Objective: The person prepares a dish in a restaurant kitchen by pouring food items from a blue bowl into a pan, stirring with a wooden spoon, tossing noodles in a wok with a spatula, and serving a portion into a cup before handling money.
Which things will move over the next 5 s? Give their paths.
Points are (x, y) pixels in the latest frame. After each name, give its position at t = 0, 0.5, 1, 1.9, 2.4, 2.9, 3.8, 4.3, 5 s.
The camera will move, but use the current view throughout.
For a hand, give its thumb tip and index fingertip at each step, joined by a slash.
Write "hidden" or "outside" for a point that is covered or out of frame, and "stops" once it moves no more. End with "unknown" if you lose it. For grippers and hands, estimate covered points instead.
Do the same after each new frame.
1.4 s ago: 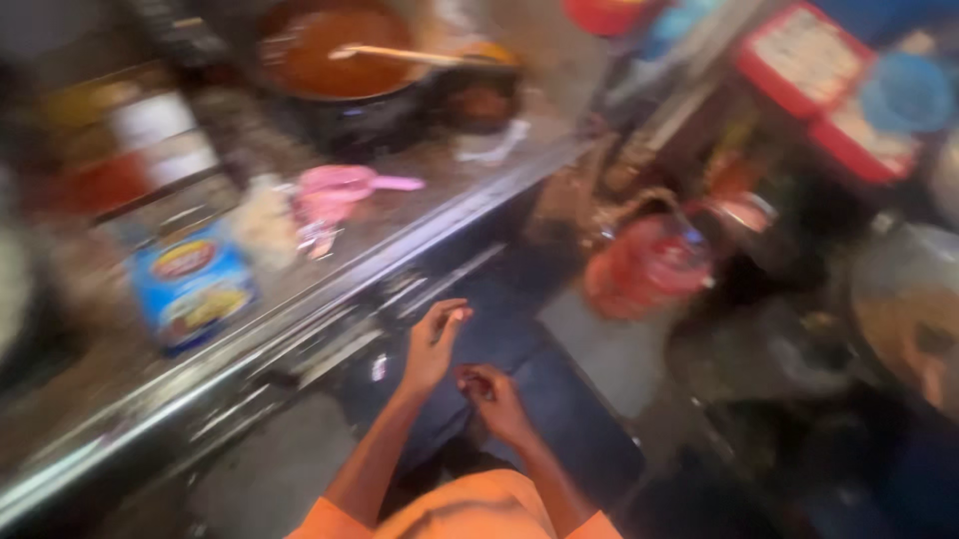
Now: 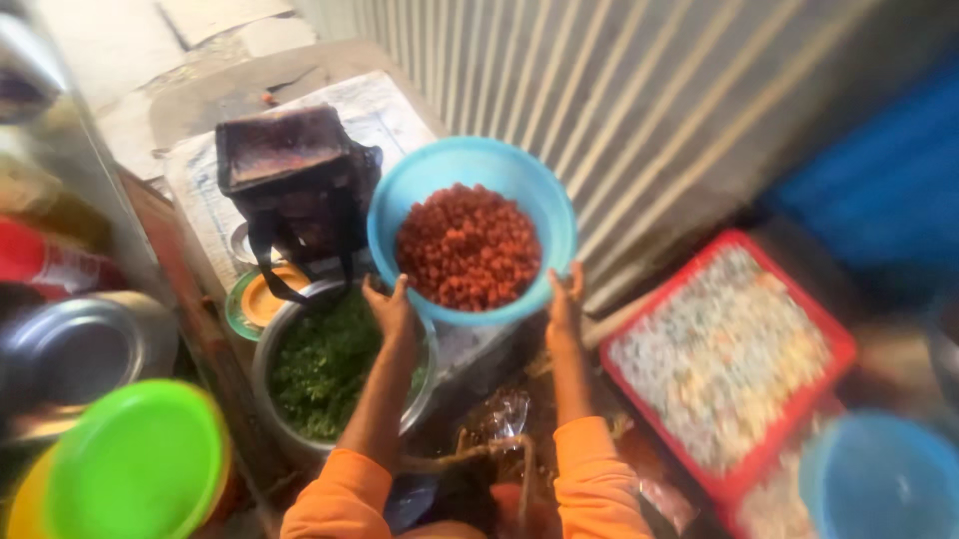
large blue plastic bowl: (472, 231) (492, 229) (576, 267) outside outside outside outside outside outside
left hand: (397, 277)/(367, 272) (424, 277)/(392, 240) (453, 290)/(443, 243) outside/(288, 537) outside outside outside outside outside
right hand: (547, 275)/(564, 261) (568, 271)/(567, 259) (705, 368)/(731, 327) outside (267, 508)/(273, 469) outside outside outside outside

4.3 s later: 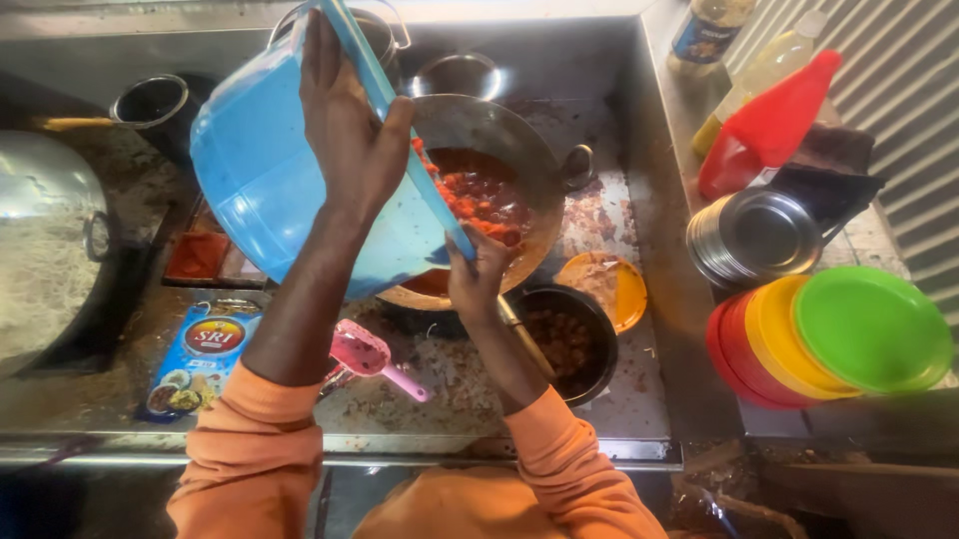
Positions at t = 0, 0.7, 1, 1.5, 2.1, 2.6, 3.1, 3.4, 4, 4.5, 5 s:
large blue plastic bowl: (322, 162) (312, 144) (296, 144) (264, 141) (240, 150) (209, 165) (208, 170) (218, 179) (86, 225) (85, 254) (77, 258)
long-handled metal spatula: (512, 320) (512, 320) (512, 320) (512, 320) (512, 320) (512, 320) (512, 320) (502, 283) (475, 191) (463, 210) (422, 209)
left hand: (398, 104)/(376, 45) (417, 84)/(366, 2) (405, 88)/(349, 4) (377, 100)/(318, 12) (376, 97)/(312, 19) (327, 96)/(239, 11) (307, 126)/(205, 39) (185, 149)/(48, 83) (55, 266)/outside (64, 270)/outside (87, 278)/outside
right hand: (444, 231)/(441, 241) (443, 230)/(431, 236) (434, 227)/(427, 239) (414, 230)/(405, 235) (404, 231)/(397, 246) (378, 239)/(371, 240) (375, 250)/(377, 252) (420, 315)/(430, 243) (536, 225)/(525, 202) (556, 276)/(531, 236) (487, 263)/(470, 234)

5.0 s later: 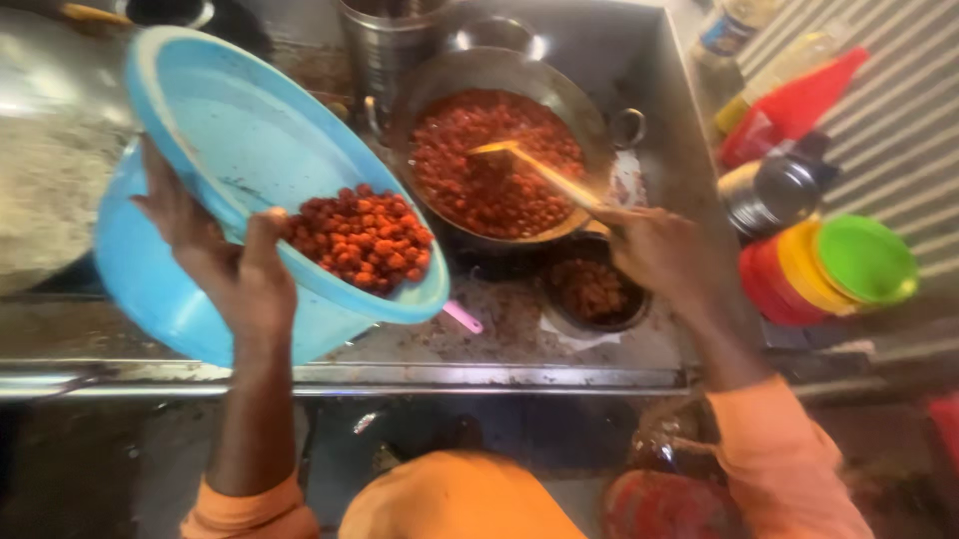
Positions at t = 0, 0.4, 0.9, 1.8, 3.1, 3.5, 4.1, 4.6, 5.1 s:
large blue plastic bowl: (270, 198) (282, 201) (286, 215) (280, 225) (125, 403) (249, 244) (429, 96) (435, 89) (407, 90)
long-handled metal spatula: (562, 183) (587, 151) (569, 118) (538, 88) (513, 229) (572, 244) stops
left hand: (277, 219)/(184, 137) (284, 231)/(177, 142) (285, 232)/(192, 138) (294, 238)/(215, 157) (191, 360)/(49, 315) (307, 241)/(191, 184) (553, 90)/outside (566, 85)/outside (505, 68)/outside
right hand: (614, 237)/(595, 210) (633, 270)/(646, 239) (600, 209)/(601, 167) (576, 143)/(578, 107) (534, 277)/(538, 245) (375, 369)/(379, 343) (511, 219)/(498, 242) (509, 206)/(485, 220) (506, 202)/(488, 202)

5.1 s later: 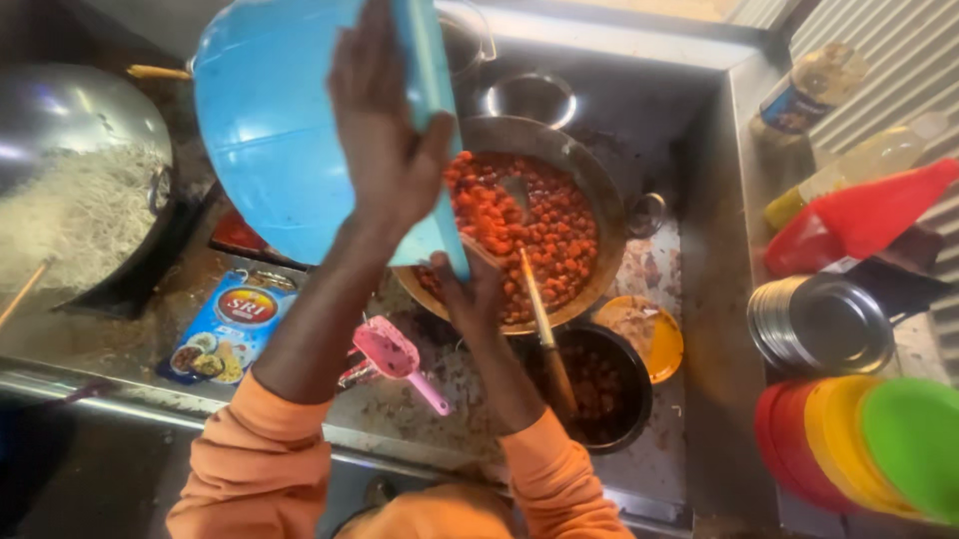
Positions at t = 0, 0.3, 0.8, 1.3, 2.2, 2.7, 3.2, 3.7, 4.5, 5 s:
large blue plastic bowl: (330, 132) (284, 145) (94, 167) (31, 203) (85, 214) (100, 201) (106, 214) (103, 206) (139, 234) (107, 230)
long-handled metal spatula: (536, 302) (533, 304) (556, 233) (481, 263) (504, 287) (654, 251) (516, 153) (535, 293) (520, 274) (638, 273)
left hand: (438, 114)/(410, 21) (260, 142)/(140, 52) (52, 221)/outside (30, 244)/outside (74, 255)/(18, 164) (81, 250)/(31, 166) (87, 259)/(38, 176) (86, 249)/(34, 161) (112, 284)/(72, 198) (90, 284)/(44, 190)
right hand: (447, 253)/(440, 248) (529, 346)/(549, 304) (627, 317)/(624, 268) (537, 313)/(536, 292) (523, 350)/(537, 319) (713, 328)/(709, 319) (584, 216)/(580, 184) (653, 400)/(638, 351) (555, 356)/(563, 335) (683, 347)/(688, 323)

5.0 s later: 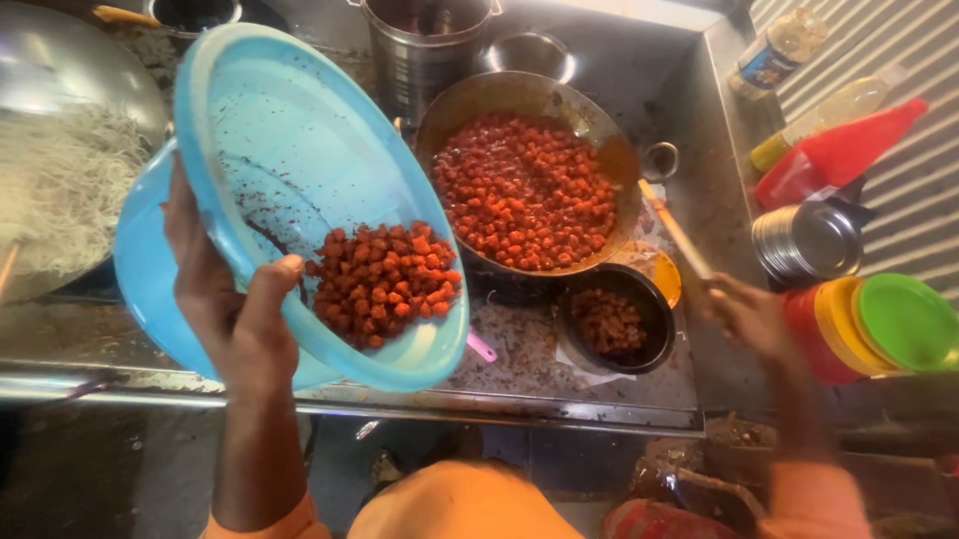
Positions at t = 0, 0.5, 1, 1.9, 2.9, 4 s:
large blue plastic bowl: (297, 210) (322, 206) (394, 136) (416, 50) (450, 52) (205, 275)
long-handled metal spatula: (674, 232) (583, 239) (615, 280) (615, 280) (615, 280) (601, 215)
left hand: (290, 266)/(227, 168) (320, 266)/(272, 169) (525, 157)/(531, 56) (550, 94)/outside (589, 92)/outside (104, 347)/(24, 270)
right hand: (713, 295)/(712, 274) (626, 333)/(631, 289) (490, 305)/(502, 271) (459, 209)/(454, 194) (450, 221)/(467, 175) (732, 291)/(705, 254)

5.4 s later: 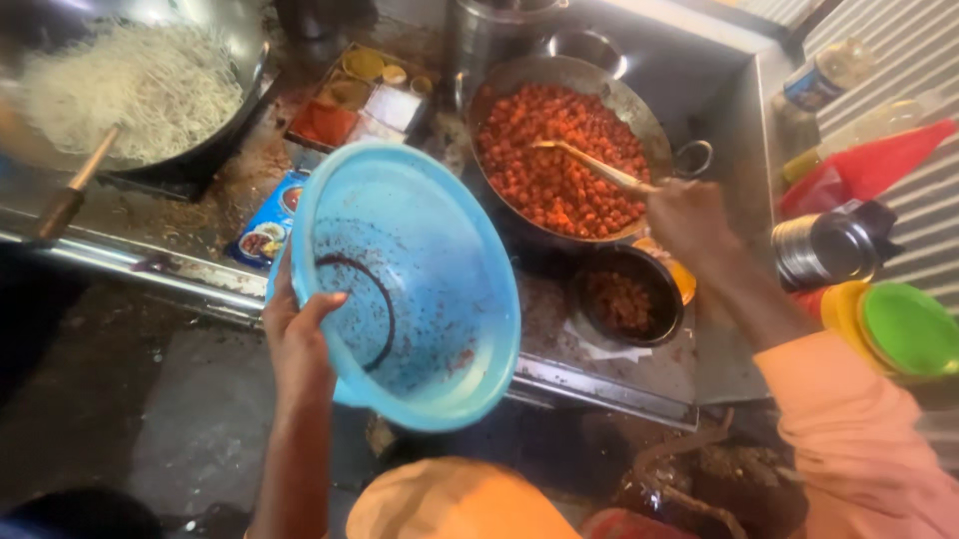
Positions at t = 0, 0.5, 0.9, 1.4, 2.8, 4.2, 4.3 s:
large blue plastic bowl: (402, 284) (404, 296) (414, 288) (420, 296) (414, 277) (431, 285) (430, 291)
long-handled metal spatula: (607, 171) (660, 149) (703, 162) (610, 223) (641, 187) (647, 202) (666, 184)
left hand: (341, 302)/(307, 234) (344, 310)/(307, 241) (354, 298)/(323, 229) (362, 300)/(338, 232) (350, 280)/(325, 220) (367, 287)/(347, 227) (364, 289)/(345, 229)
right hand: (656, 202)/(646, 196) (707, 178)/(700, 172) (790, 198)/(762, 183) (634, 279)/(635, 254) (712, 264)/(701, 232) (686, 255)/(694, 249) (708, 236)/(713, 224)

